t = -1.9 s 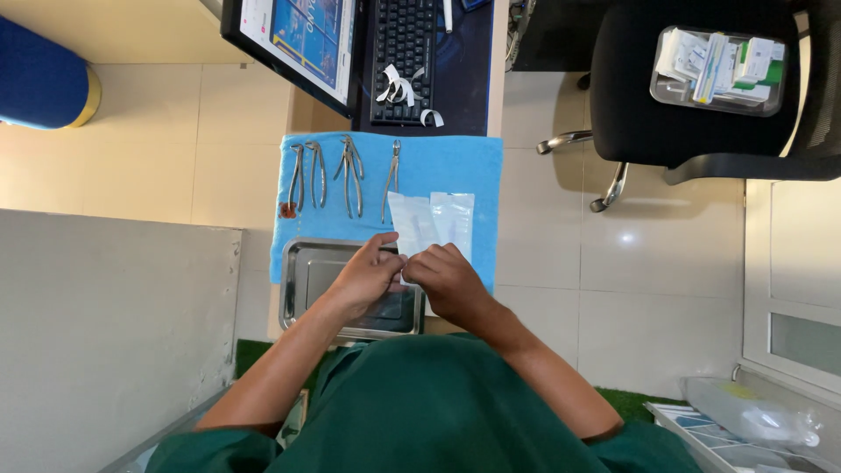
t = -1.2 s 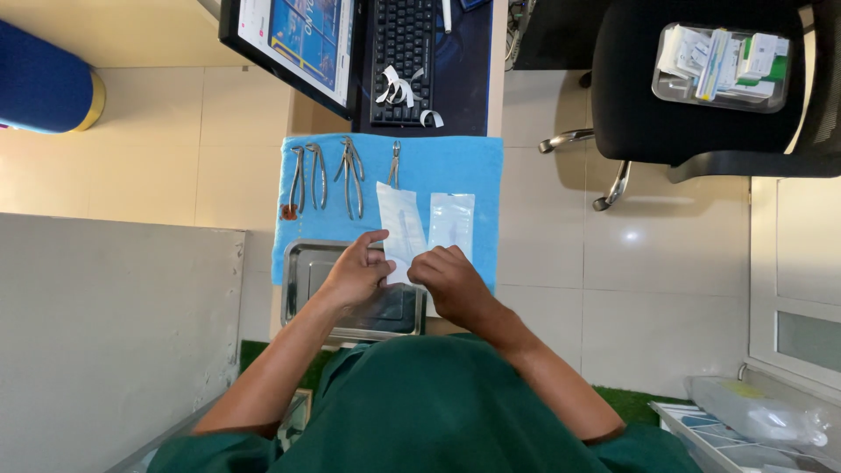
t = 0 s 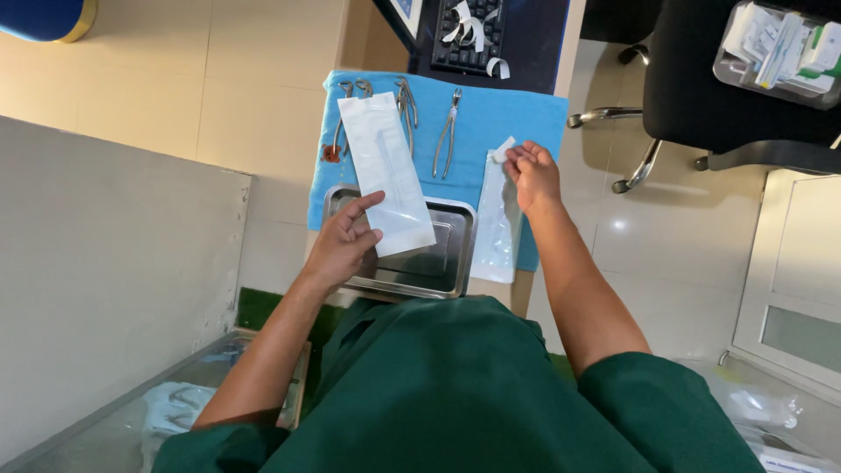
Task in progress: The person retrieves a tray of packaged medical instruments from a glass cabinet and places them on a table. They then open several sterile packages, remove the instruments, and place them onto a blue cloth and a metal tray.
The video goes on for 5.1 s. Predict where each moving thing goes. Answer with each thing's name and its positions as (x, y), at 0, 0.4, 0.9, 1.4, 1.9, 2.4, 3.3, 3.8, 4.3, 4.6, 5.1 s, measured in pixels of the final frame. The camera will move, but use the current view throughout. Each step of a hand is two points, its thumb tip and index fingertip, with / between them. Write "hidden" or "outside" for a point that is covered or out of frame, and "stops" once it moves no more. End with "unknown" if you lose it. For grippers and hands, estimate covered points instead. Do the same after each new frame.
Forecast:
white sterilization pouch: (386, 173) (377, 175) (373, 166) (411, 177) (424, 167) (422, 152) (430, 133) (435, 159) (440, 151) (466, 209) (402, 223)
white peel-off backing strip: (503, 150) (511, 157) (505, 132) stops
left hand: (380, 235)/(381, 195) (366, 233)/(372, 193) (362, 230)/(367, 189) (393, 236)/(409, 202) (428, 260)/(435, 207) (428, 247)/(435, 205) (434, 244)/(442, 197) (440, 236)/(443, 196) (424, 243)/(442, 207) (408, 274)/(444, 244) (399, 188)/(386, 152)
right hand: (520, 157)/(524, 146) (506, 166)/(518, 145) (495, 141)/(500, 116) (446, 251)/(432, 233) (458, 241)/(461, 236) (459, 234)/(468, 237) (459, 233)/(473, 226) (456, 235)/(516, 188) (458, 235)/(497, 194) (468, 237)/(488, 206) (413, 231)/(427, 200)

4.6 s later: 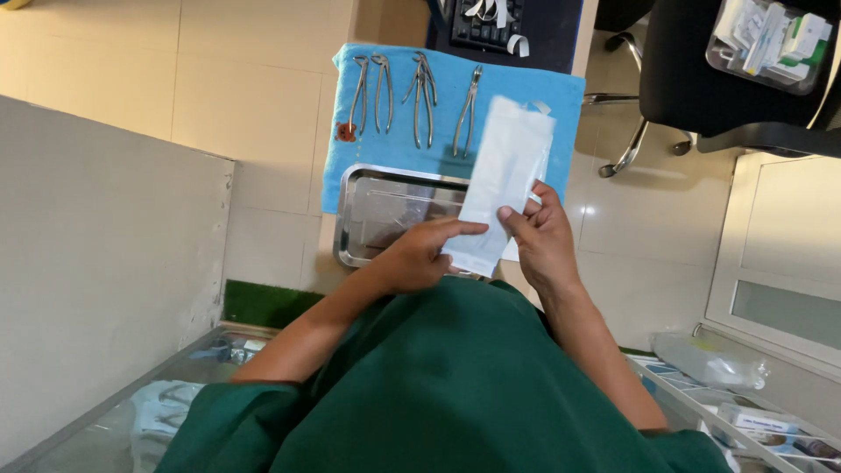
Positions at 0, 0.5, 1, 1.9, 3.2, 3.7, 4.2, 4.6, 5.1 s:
white sterilization pouch: (501, 184) (429, 200) (410, 199) (444, 203) (443, 203) (420, 228) (410, 227) (413, 222) (415, 211)
left hand: (442, 251)/(481, 219) (427, 164)/(411, 126) (427, 163)/(421, 124) (446, 159)/(454, 149) (463, 164)/(457, 166) (465, 214)/(467, 164) (458, 204)/(459, 194) (458, 189)/(443, 200) (457, 200)/(446, 191)
right hand: (502, 212)/(518, 181) (441, 209)/(454, 176) (437, 149)/(439, 128) (468, 167)/(459, 155) (483, 200)/(480, 187) (477, 197)/(482, 189) (469, 193)/(472, 200) (471, 181)/(468, 182) (472, 174)/(471, 191)

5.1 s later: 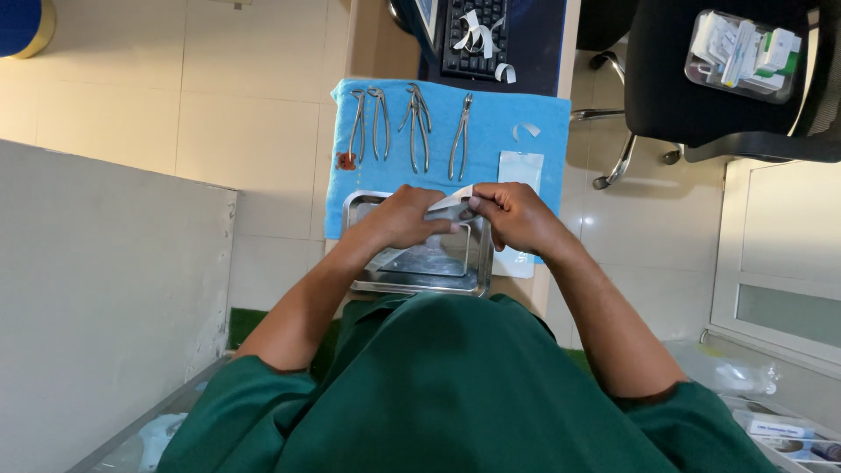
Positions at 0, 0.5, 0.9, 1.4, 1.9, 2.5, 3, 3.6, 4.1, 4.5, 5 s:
white sterilization pouch: (418, 236) (409, 192) (424, 124) (361, 16) (372, 55) (408, 120) (413, 141) (414, 155) (417, 166) (426, 185) (474, 236)
steel dental forceps: (461, 135) (461, 135) (461, 135) (468, 145) (491, 108) (498, 93) (491, 103) (466, 152) (460, 194) (468, 209) (481, 199)
left hand: (458, 224)/(446, 216) (455, 230)/(471, 205) (444, 216)/(466, 200) (418, 191)/(449, 160) (425, 199)/(453, 165) (452, 212)/(477, 165) (454, 211)/(483, 161) (443, 126)/(493, 149) (440, 123)/(482, 152) (448, 136)/(506, 162) (480, 239)/(500, 223)
right hand: (471, 200)/(470, 215) (464, 197)/(457, 214) (476, 138)/(469, 148) (465, 105)/(484, 113) (510, 67)/(518, 77) (541, 37)/(551, 50) (526, 43)/(539, 56) (473, 91)/(491, 87) (475, 148)/(477, 132) (493, 153)/(494, 155) (509, 155)/(517, 155)

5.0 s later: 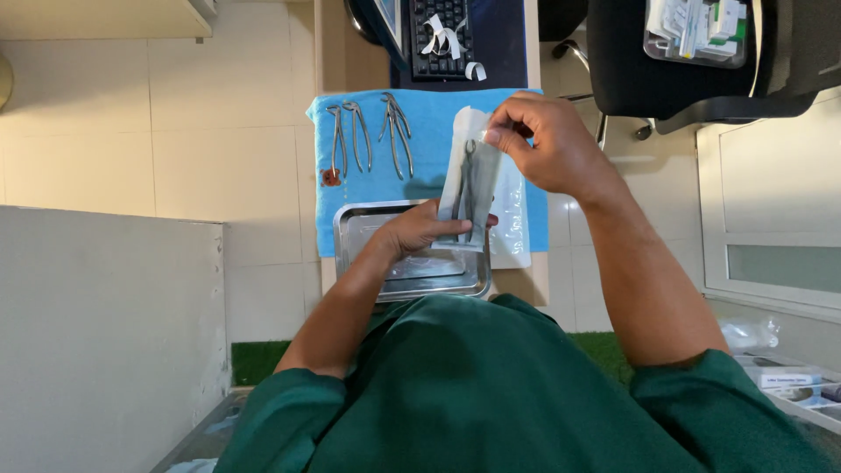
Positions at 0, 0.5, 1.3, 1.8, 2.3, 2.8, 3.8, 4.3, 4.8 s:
white sterilization pouch: (469, 181) (491, 202) (498, 208) (471, 216) (469, 225) (460, 250) stops
white sterilization pouch: (510, 217) (510, 217) (510, 217) (510, 217) (510, 217) (505, 204) (426, 185) (411, 205) (429, 206)
steel dental forceps: (467, 188) (472, 199) (465, 216) (457, 229) (464, 240) (460, 247) stops
left hand: (471, 228)/(488, 211) (465, 215)/(468, 208) (457, 224)/(458, 218) (454, 236)/(455, 228) (460, 250)/(452, 247) (438, 237)/(424, 245) (415, 150)/(412, 138) (412, 162)/(409, 156) (427, 167)/(426, 151)
right hand: (487, 139)/(495, 138) (483, 169)/(492, 158) (482, 182)/(473, 170) (463, 189)/(472, 147) (468, 210)/(482, 190) (511, 198)/(532, 192) (442, 174)/(450, 151) (422, 141)/(415, 119) (438, 141)/(438, 135)

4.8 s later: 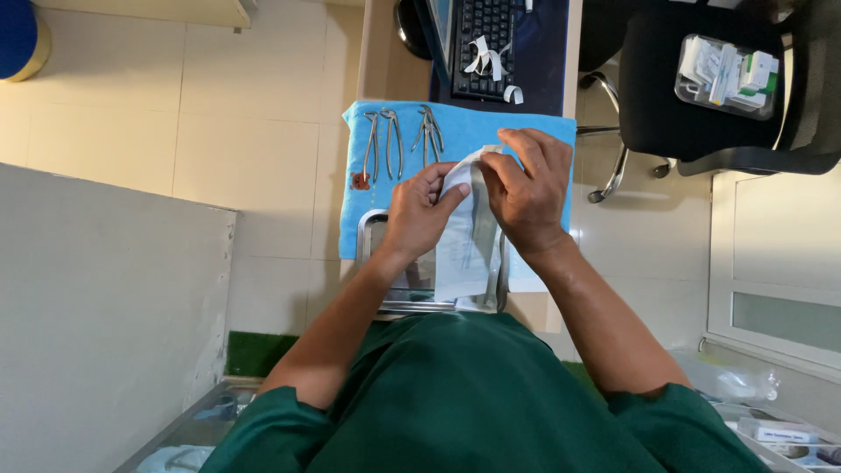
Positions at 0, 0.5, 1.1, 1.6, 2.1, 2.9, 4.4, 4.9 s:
white sterilization pouch: (468, 226) (544, 282) (546, 331) (653, 398) (603, 362) (514, 318) (503, 223) (519, 239)
left hand: (467, 187)/(467, 171) (478, 190)/(478, 176) (486, 195)/(487, 177) (484, 180)/(484, 187) (485, 186)/(480, 184) (484, 165)/(475, 166) (456, 220)/(452, 203) (451, 180)/(451, 169)
right hand: (484, 164)/(487, 158) (494, 174)/(494, 167) (507, 191)/(503, 186) (503, 199)/(499, 196) (515, 206)/(499, 197) (494, 202)/(492, 194) (529, 163)/(527, 149) (481, 256)/(475, 241)

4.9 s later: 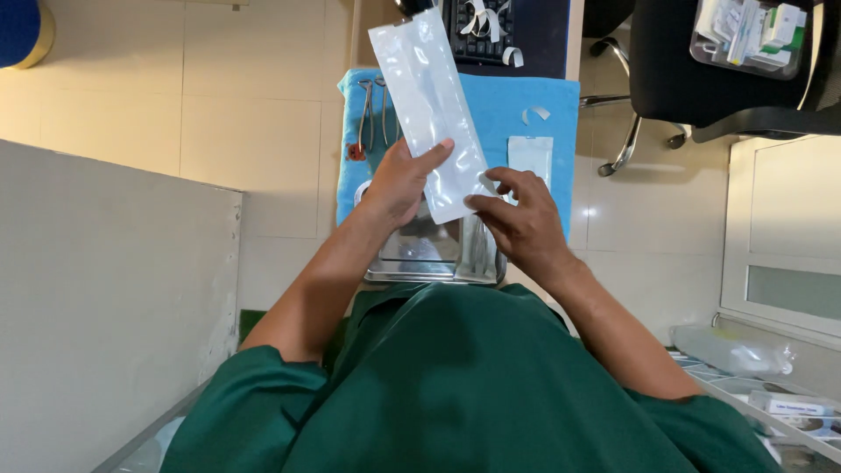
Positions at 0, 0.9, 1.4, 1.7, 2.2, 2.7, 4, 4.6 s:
white sterilization pouch: (431, 116) (465, 132) (469, 135) (464, 135) (465, 134) (467, 134) (422, 112) (368, 133)
white peel-off backing strip: hidden hidden hidden hidden hidden hidden (511, 179) (551, 107)
left hand: (444, 143)/(445, 133) (467, 189)/(464, 181) (469, 198)/(464, 182) (467, 194)/(460, 176) (469, 193)/(458, 173) (470, 188)/(457, 168) (432, 185)/(431, 172) (400, 201)/(396, 184)
right hand: (475, 220)/(467, 204) (478, 221)/(479, 212) (480, 228)/(479, 221) (478, 224)/(479, 218) (477, 224)/(481, 217) (480, 221)/(477, 212) (525, 172)/(532, 168) (545, 104)/(548, 104)

